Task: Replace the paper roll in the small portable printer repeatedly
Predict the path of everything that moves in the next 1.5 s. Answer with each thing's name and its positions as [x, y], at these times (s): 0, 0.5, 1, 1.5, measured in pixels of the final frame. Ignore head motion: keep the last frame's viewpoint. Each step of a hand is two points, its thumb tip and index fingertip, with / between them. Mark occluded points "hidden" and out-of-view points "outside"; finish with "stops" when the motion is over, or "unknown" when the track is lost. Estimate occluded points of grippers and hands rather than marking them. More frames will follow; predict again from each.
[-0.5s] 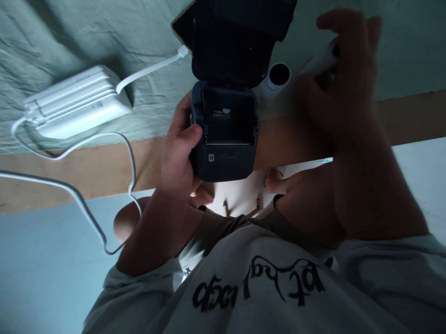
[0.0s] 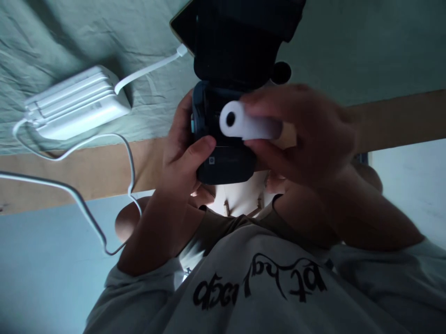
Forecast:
white paper roll: [249, 122] [230, 141] [232, 143] [228, 164]
left hand: [209, 140]/[209, 98] [205, 145]/[211, 99] [226, 164]/[207, 95] [218, 145]/[203, 99]
right hand: [284, 137]/[249, 104] [233, 164]/[236, 161] unknown

